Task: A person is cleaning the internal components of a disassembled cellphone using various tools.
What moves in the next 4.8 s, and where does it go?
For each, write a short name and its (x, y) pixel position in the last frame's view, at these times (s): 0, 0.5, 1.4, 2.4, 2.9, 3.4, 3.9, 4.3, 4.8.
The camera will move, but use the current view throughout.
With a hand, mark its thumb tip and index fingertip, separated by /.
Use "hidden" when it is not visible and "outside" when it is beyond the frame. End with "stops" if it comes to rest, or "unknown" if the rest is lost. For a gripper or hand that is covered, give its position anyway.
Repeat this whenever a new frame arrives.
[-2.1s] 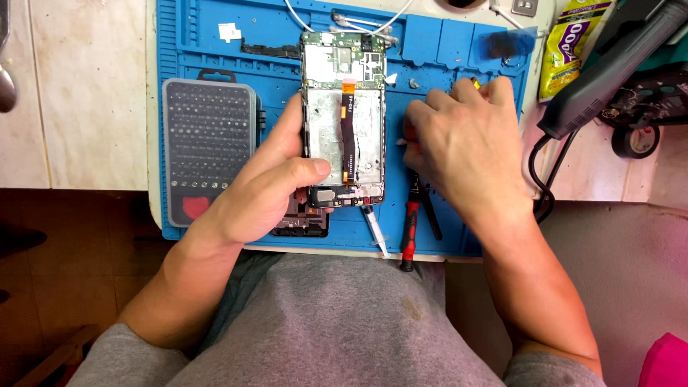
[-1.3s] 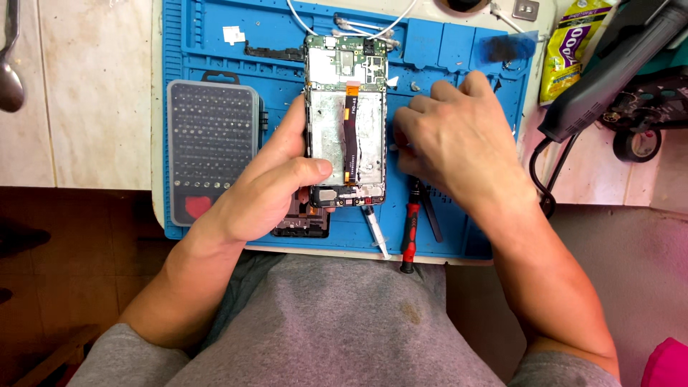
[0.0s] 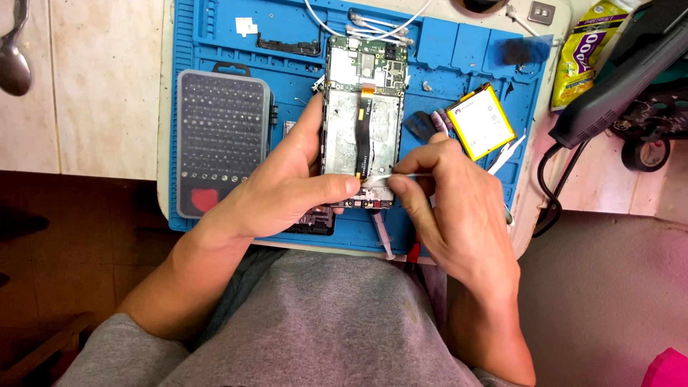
white cotton swab: (400, 175) (406, 182) (401, 189) (402, 196) (407, 191) (407, 192) (407, 195) (402, 198) (403, 188)
left hand: (362, 180)/(367, 94) (360, 179)/(363, 89) (352, 170)/(366, 96) stops
right hand: (399, 178)/(407, 175) (403, 183)/(415, 185) (394, 183)/(402, 190) (397, 197)/(402, 197) (399, 189)/(410, 191) (399, 191)/(408, 190) (402, 198)/(415, 195) (397, 197)/(405, 196) (396, 187)/(408, 189)

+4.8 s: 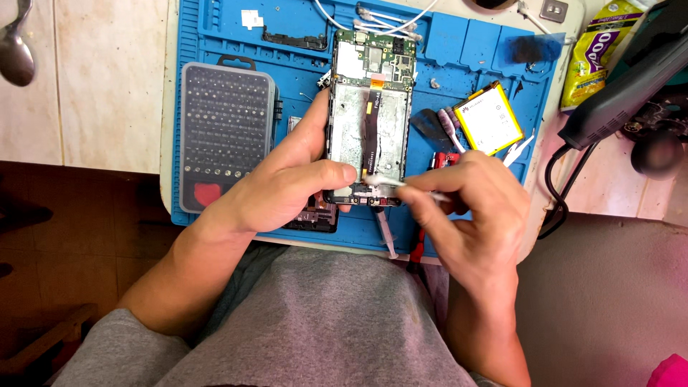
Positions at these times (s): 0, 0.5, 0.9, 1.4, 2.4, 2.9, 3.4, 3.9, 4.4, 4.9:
opened smartphone with ribbon cable: (370, 118) (370, 118) (369, 118) (372, 117) (406, 123) (404, 125) (405, 125) (412, 128) (416, 131) (418, 140)
white cotton swab: (406, 187) (415, 198) (435, 186) (421, 172) hidden hidden hidden hidden hidden hidden
pink and white toothbrush: (460, 147) (460, 147) (460, 147) (460, 147) (508, 198) (501, 194) (507, 201) (493, 213) (491, 207) (501, 142)
left hand: (354, 169)/(369, 84) (355, 169)/(372, 95) (356, 170)/(374, 86) (365, 170)/(375, 88) (400, 172)/(408, 94) (395, 165)/(403, 91) (395, 158)/(405, 85) (398, 164)/(412, 89) (400, 166)/(416, 92) (409, 168)/(422, 113)
right hand: (400, 186)/(411, 188) (405, 194)/(424, 196) (425, 190)/(447, 192) (431, 168)/(440, 162) (490, 219)/(485, 195) (492, 213)/(490, 193) (503, 221)/(497, 199) (482, 219)/(490, 196) (481, 211)/(489, 191) (442, 179)/(451, 150)

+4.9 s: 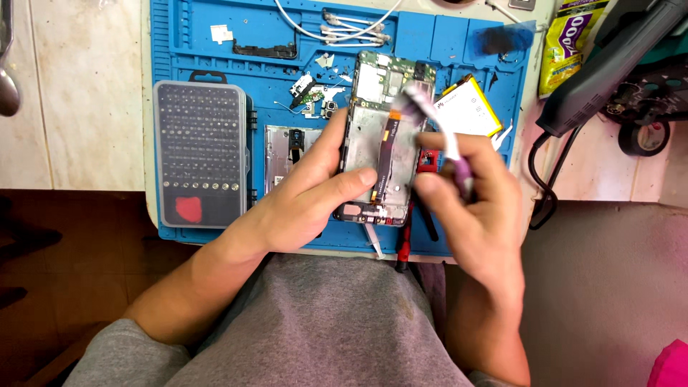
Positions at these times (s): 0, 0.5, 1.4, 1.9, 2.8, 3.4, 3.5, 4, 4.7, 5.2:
opened smartphone with ribbon cable: (385, 140) (378, 145) (364, 129) (359, 129) (363, 123) (378, 138) (376, 138) (366, 129) (352, 125) (343, 125)
pink and white toothbrush: (447, 137) (423, 139) (405, 185) (418, 200) (451, 149) (443, 166) (441, 180) (406, 209) (435, 153) (424, 156)
left hand: (375, 168)/(389, 113) (368, 171)/(345, 76) (371, 188)/(360, 181) (375, 182)/(369, 186) (375, 193)/(367, 180) (377, 204)/(384, 202) (375, 200)/(381, 191) (380, 202)/(378, 178) (367, 172)/(356, 176) (352, 169)/(337, 179)
right hand: (417, 176)/(424, 146) (380, 161)/(393, 158) (395, 162)/(389, 165) (392, 159)/(401, 166) (402, 155)/(411, 140) (388, 168)/(395, 154) (387, 174)/(395, 158) (382, 184)/(384, 178) (431, 181)/(428, 150) (427, 175)/(446, 170)

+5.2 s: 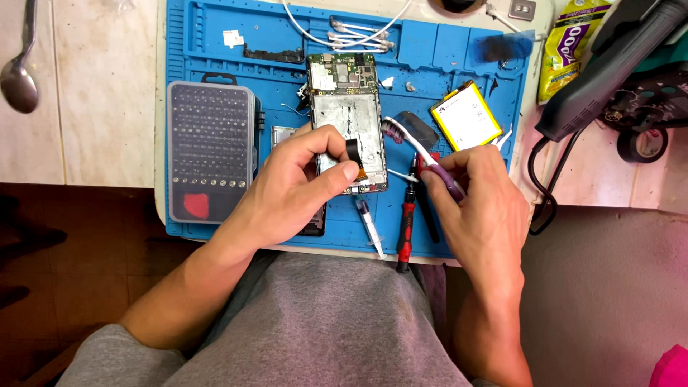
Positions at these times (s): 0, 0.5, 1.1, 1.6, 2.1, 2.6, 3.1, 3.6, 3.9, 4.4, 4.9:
opened smartphone with ribbon cable: (347, 124) (339, 111) (330, 105) stops
pink and white toothbrush: (426, 157) (416, 177) stops
small syringe with green tip: (370, 227) (368, 219) (457, 211) (430, 209) (426, 206) (425, 204) (425, 205) (425, 206) (426, 206) (438, 203) (427, 207)
left hand: (355, 166)/(341, 176) (347, 154)/(336, 170) (343, 149)/(334, 165) (338, 146)/(331, 163) stops
right hand: (428, 176)/(446, 171) (351, 227)/(387, 216) (447, 211)/(449, 200) (425, 213)/(433, 195) (418, 207)/(427, 191) (416, 205)/(425, 191) (415, 207)/(427, 192) (414, 208)/(425, 193) (415, 207)/(426, 191) (423, 202)/(436, 189) (414, 207)/(424, 192)

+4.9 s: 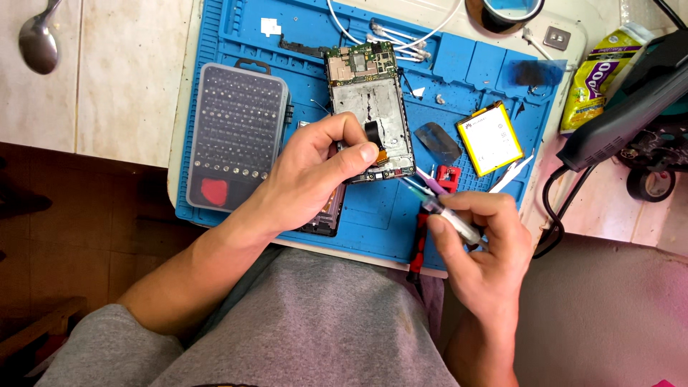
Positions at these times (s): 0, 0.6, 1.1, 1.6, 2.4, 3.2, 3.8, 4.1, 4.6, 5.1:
opened smartphone with ribbon cable: (370, 112) (364, 101) (370, 109) (372, 114) (396, 148) (392, 143) (396, 146) (397, 147) (398, 145) (391, 138)
pink and white toothbrush: (437, 188) (437, 188) (444, 195) (467, 182) (446, 221) (448, 217) (435, 220) (438, 222) (454, 223) (504, 196)
small syringe with green tip: (453, 220) (434, 220) stops
left hand: (373, 148)/(362, 165) (378, 148)/(366, 164) (381, 156)/(368, 172) (380, 160)/(366, 176) (392, 200)/(377, 209) (386, 196)/(374, 203) (390, 200)/(379, 207) (389, 201)/(377, 208) (388, 203)/(377, 207) (385, 194)/(371, 201)
right hand: (435, 217)/(447, 205) (409, 223)/(419, 215) (437, 196)/(453, 187) (502, 198)/(492, 191) (471, 224)/(468, 208) (475, 220)/(477, 202) (458, 223)/(462, 204) (465, 223)/(468, 205) (480, 228)/(484, 210) (526, 197)/(531, 196)

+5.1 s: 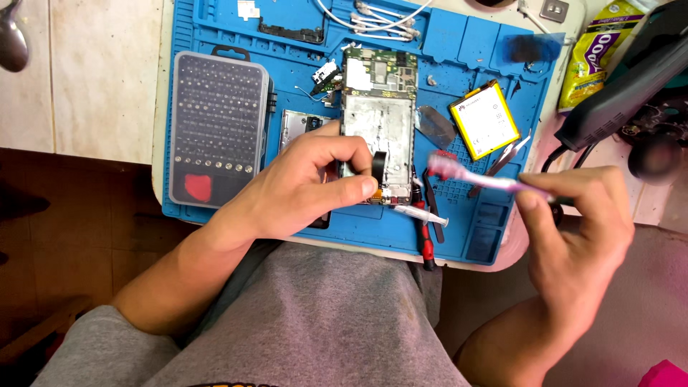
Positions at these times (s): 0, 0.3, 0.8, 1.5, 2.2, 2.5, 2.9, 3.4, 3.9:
opened smartphone with ribbon cable: (378, 126) (366, 116) (356, 106) (350, 98) stops
white cotton swab: (410, 179) (410, 179) (410, 178) (387, 193) (399, 190) (395, 198) (393, 191) (397, 184) (404, 183)
pink and white toothbrush: (498, 184) (466, 165) (441, 151) stops
left hand: (374, 185)/(360, 193) (361, 172)/(340, 186) (355, 161)/(335, 173) (359, 152)/(344, 168) stops
right hand: (523, 183)/(528, 181) (469, 181)/(483, 178) (405, 174)/(413, 170) (389, 196)/(396, 203) (402, 179)/(410, 203) (393, 189)/(405, 203) (387, 189)/(399, 198) (398, 180)/(407, 188) (406, 175)/(414, 192)

